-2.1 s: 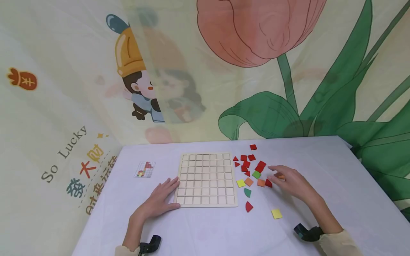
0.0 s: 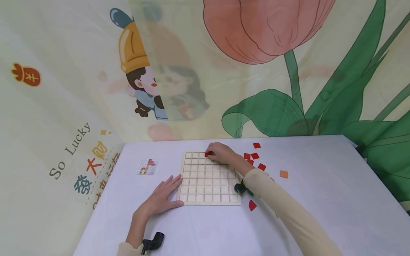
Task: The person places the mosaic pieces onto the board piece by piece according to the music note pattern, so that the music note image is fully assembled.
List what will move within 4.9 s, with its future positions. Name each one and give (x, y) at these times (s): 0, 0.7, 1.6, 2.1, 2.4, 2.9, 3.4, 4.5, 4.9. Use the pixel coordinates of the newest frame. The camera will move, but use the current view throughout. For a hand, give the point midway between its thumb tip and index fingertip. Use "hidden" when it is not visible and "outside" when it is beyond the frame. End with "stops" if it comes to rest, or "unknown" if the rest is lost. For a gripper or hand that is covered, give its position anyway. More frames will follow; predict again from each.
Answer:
red square tile: (257, 146) (257, 146) (257, 146) (257, 146) (257, 146) (257, 144) (217, 152) (209, 160) (208, 160)
right hand: (206, 157) (207, 158) (231, 201) (251, 179) (256, 147) (254, 147) (216, 156) (208, 164) (220, 186)

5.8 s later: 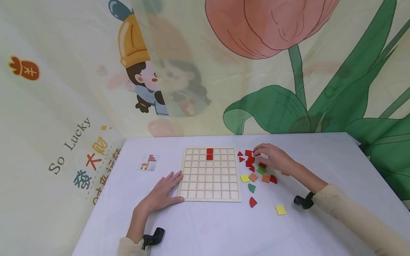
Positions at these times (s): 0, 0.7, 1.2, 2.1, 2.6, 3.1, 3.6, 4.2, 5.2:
red square tile: (256, 153) (256, 153) (233, 154) (209, 164) stops
red square tile: (251, 159) (251, 159) (251, 159) (251, 159) (251, 159) (251, 159) (251, 159) (252, 155) (216, 163)
right hand: (254, 159) (254, 156) (229, 158) (208, 168) (230, 195) (245, 201) (248, 173) (251, 158) (214, 167)

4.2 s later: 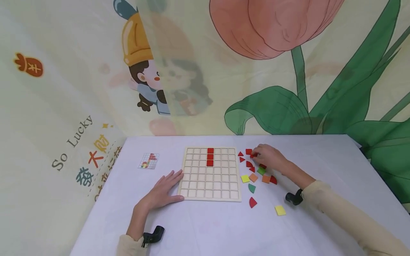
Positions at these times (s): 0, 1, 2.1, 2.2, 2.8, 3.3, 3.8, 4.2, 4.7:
red square tile: (253, 156) (217, 163) stops
red square tile: (249, 151) (249, 151) (249, 151) (249, 151) (249, 150) (218, 154) stops
right hand: (251, 159) (215, 166) (250, 157) (252, 155) (247, 155) (218, 158) (216, 159) (234, 163) (265, 171)

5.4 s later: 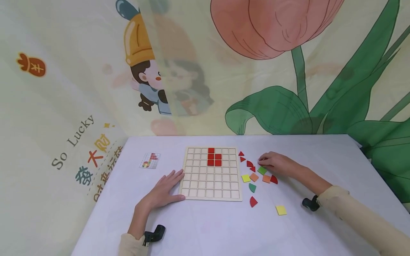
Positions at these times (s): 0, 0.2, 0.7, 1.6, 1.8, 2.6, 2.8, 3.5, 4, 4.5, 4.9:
red square tile: (262, 163) (262, 163) (245, 157) (225, 163) stops
orange square tile: (267, 178) (267, 178) (267, 178) (267, 178) (267, 178) (267, 178) (267, 178) (266, 178) (237, 171) (211, 169) (210, 169)
right hand: (261, 167) (263, 169) (245, 162) (231, 168) (248, 173) (277, 192) (273, 189) (266, 185) (236, 176) (210, 173) (209, 173)

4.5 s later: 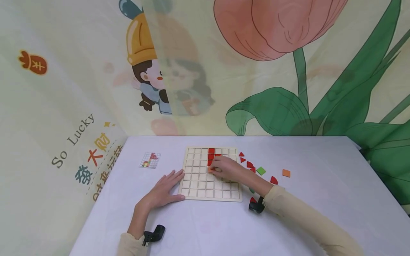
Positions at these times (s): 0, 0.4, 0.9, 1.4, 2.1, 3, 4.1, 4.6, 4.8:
green square tile: (261, 171) (261, 171) (261, 171) (261, 171) (261, 171) (261, 171) (209, 176) stops
right hand: (210, 174) (210, 174) (210, 175) (239, 196) (258, 189) (259, 174) (208, 180) (208, 182) (214, 186)

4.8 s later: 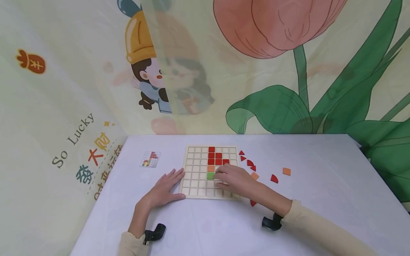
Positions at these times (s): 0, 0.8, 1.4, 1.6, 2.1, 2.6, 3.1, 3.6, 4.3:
orange square tile: (286, 171) (286, 171) (286, 171) (286, 171) (288, 171) (225, 181) (210, 184) stops
right hand: (215, 185) (268, 199) (284, 193) (286, 178) (285, 175) (225, 185) (208, 188) (210, 189) (266, 203)

